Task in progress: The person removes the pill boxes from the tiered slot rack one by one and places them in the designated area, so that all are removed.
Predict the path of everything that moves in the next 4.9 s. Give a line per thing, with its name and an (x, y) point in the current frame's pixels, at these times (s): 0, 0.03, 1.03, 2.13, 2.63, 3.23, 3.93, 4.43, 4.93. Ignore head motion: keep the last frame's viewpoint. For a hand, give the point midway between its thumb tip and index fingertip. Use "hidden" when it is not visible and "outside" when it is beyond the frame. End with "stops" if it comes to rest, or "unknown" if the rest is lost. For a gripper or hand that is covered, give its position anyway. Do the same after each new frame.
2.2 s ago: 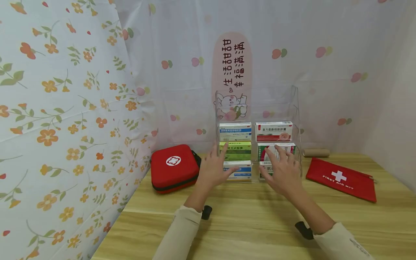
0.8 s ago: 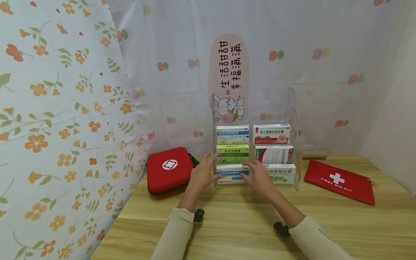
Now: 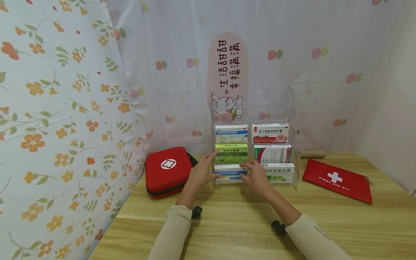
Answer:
blue, white and yellow pill box: (231, 173) (231, 173) (232, 172) (244, 169) (244, 182) (239, 193) (237, 195) (234, 195) (233, 195)
right hand: (242, 171) (242, 171) (245, 169) (259, 166) (261, 175) (254, 185) (253, 185) (250, 192) (248, 193)

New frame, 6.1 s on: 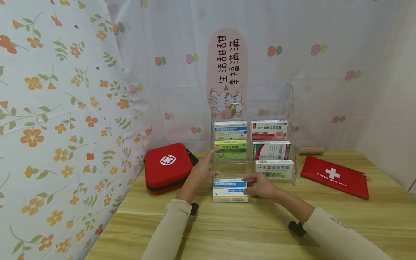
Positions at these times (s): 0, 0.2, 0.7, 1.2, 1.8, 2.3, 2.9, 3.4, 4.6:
white pill box with green pictures: (274, 170) (274, 170) (274, 170) (274, 170) (274, 170) (274, 170) (273, 169) (269, 170) (266, 161)
right hand: (245, 188) (245, 189) (251, 185) (264, 182) (278, 173) (286, 169) (287, 171) (283, 172) (281, 164)

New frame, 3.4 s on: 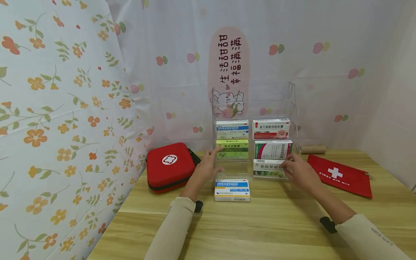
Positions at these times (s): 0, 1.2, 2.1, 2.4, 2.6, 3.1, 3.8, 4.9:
white pill box with green pictures: (271, 169) (268, 161) (270, 165) (272, 167) (274, 169) (273, 182) (273, 188) (270, 190)
right hand: (285, 171) (283, 163) (288, 164) (290, 164) (291, 166) (289, 175) (287, 183) (283, 189)

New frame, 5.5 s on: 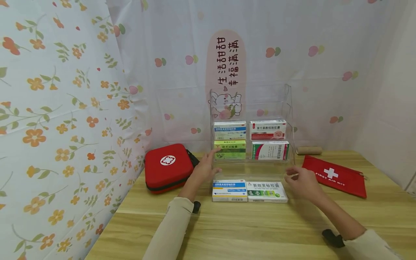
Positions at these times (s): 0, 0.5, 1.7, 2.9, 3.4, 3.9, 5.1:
right hand: (288, 175) (289, 161) (280, 147) (277, 151) (276, 152) (277, 150) (279, 146)

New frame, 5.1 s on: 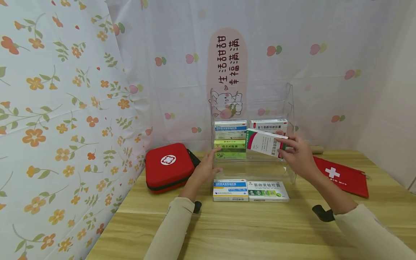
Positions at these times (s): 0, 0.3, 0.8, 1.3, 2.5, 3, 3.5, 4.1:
white pill box with magenta and green bands: (266, 143) (263, 148) (256, 162) (247, 182) (236, 207) (233, 209) stops
right hand: (280, 145) (278, 150) (273, 162) (266, 181) (251, 205) (249, 210) (249, 211) (252, 202)

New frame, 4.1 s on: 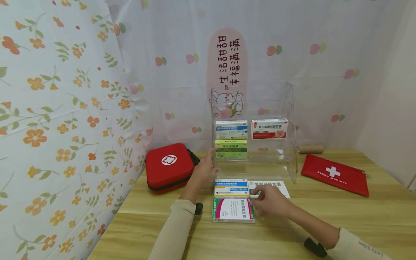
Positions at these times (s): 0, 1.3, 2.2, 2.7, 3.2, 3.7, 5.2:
lime green pill box: (231, 149) (231, 149) (231, 149) (230, 149) (230, 148) (233, 146) (249, 158)
right hand: (253, 201) (251, 161) (244, 154) (244, 152) (242, 151) (244, 148) (263, 159)

